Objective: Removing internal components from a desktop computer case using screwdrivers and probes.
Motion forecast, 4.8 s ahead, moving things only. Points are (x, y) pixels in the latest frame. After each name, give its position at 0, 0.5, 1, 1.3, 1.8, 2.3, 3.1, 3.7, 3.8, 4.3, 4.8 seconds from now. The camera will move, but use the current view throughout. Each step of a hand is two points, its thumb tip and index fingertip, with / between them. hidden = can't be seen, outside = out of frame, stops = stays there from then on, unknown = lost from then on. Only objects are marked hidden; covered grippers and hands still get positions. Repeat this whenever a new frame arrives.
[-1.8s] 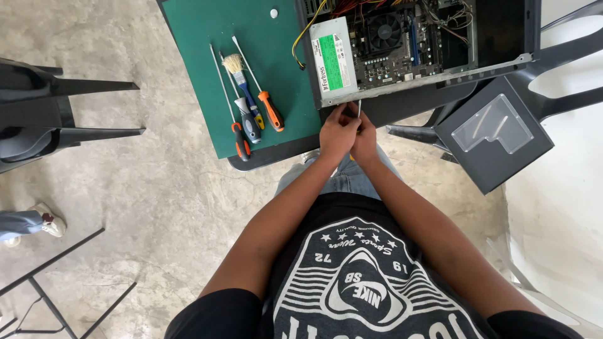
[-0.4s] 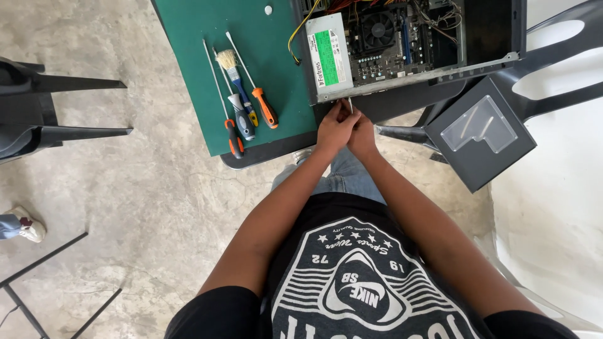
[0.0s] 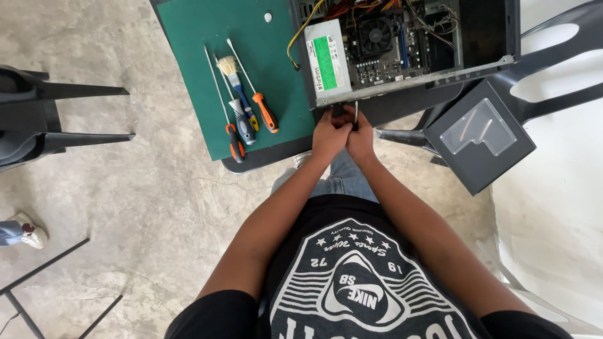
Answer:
left hand: (352, 124)/(334, 109) (352, 121)/(339, 104) (361, 112)/(342, 106) (361, 113)/(342, 106) (360, 115)/(341, 107) (360, 113)/(340, 106) (352, 117)/(338, 106) (352, 117)/(336, 107) (352, 117)/(337, 107) (357, 118)/(349, 115) (335, 121)/(329, 115)

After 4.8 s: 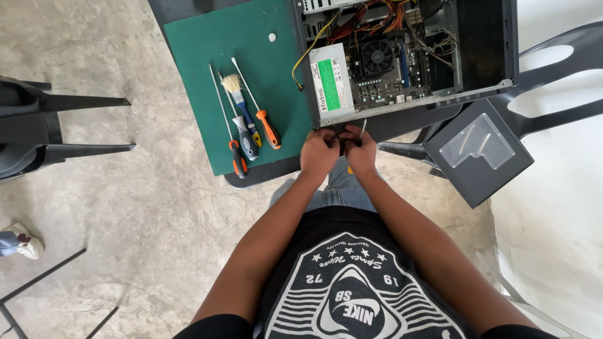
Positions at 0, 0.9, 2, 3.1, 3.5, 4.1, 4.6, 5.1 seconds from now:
yellow-handled screwdriver: (359, 143) (415, 145) (402, 167) (326, 155) (327, 155) (337, 157) (337, 157) (343, 157)
left hand: (338, 139)/(332, 133) (343, 139)/(334, 142) (281, 125)/(287, 121) (324, 136)/(321, 131) (324, 133)/(321, 131) (322, 133)/(321, 130) (322, 131)/(320, 130) (320, 132)/(325, 135)
right hand: (347, 143)/(346, 127) (405, 144)/(401, 140) (394, 168)/(393, 166) (329, 161)/(325, 157) (331, 159)/(327, 155) (338, 162)/(340, 153) (336, 165)/(338, 156) (348, 165)/(347, 156)

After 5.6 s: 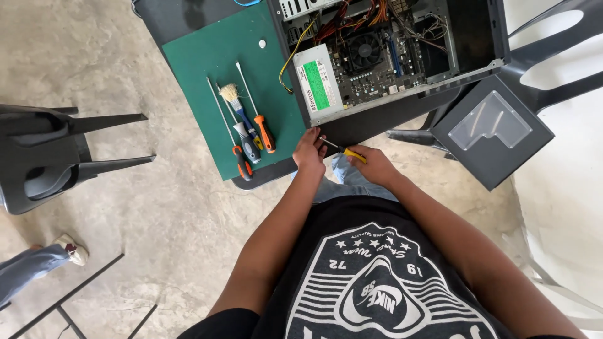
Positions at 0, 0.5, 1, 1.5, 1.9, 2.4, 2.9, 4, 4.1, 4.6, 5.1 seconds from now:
yellow-handled screwdriver: (343, 150) (347, 154) (348, 153) (353, 152) (352, 151) (353, 150) (352, 152) (357, 154) (356, 154) (359, 152) (362, 149)
right hand: (349, 155)/(347, 148) (352, 158)/(350, 150) (354, 158)/(352, 151) (359, 156)/(358, 149) (360, 157)/(357, 149) (361, 156)/(358, 148) (359, 159)/(357, 150) (364, 158)/(362, 151) (363, 159)/(361, 151) (366, 157)/(364, 150) (367, 154)/(364, 146)

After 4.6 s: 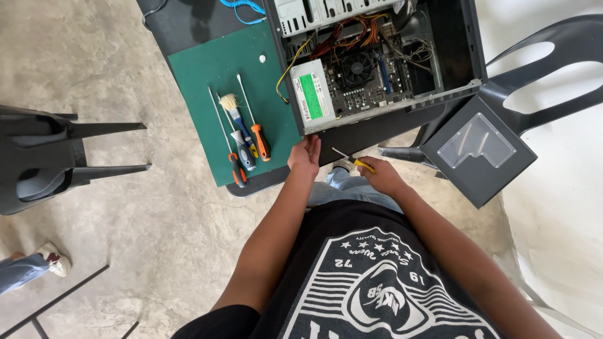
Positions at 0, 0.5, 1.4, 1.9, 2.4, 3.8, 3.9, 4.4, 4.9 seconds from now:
yellow-handled screwdriver: (353, 160) (355, 158) (366, 160) (325, 156) (305, 149) (218, 85) (217, 72) (213, 64) (213, 64)
small silver screw: hidden hidden (267, 122) (244, 66) hidden hidden hidden hidden hidden
left hand: (304, 140)/(309, 137) (303, 141)/(309, 140) (259, 119)/(268, 125) (234, 59)/(250, 71) (203, 13)/(205, 22) (213, 74)/(205, 62) (214, 63)/(207, 54) (256, 78)/(254, 73) (367, 120)/(358, 115)
right hand: (360, 166)/(357, 160) (361, 164)/(358, 157) (371, 164)/(368, 158) (329, 159)/(328, 153) (308, 153)/(311, 153) (273, 155)/(268, 151) (287, 157)/(282, 153) (330, 155)/(330, 155) (365, 133)/(363, 134)

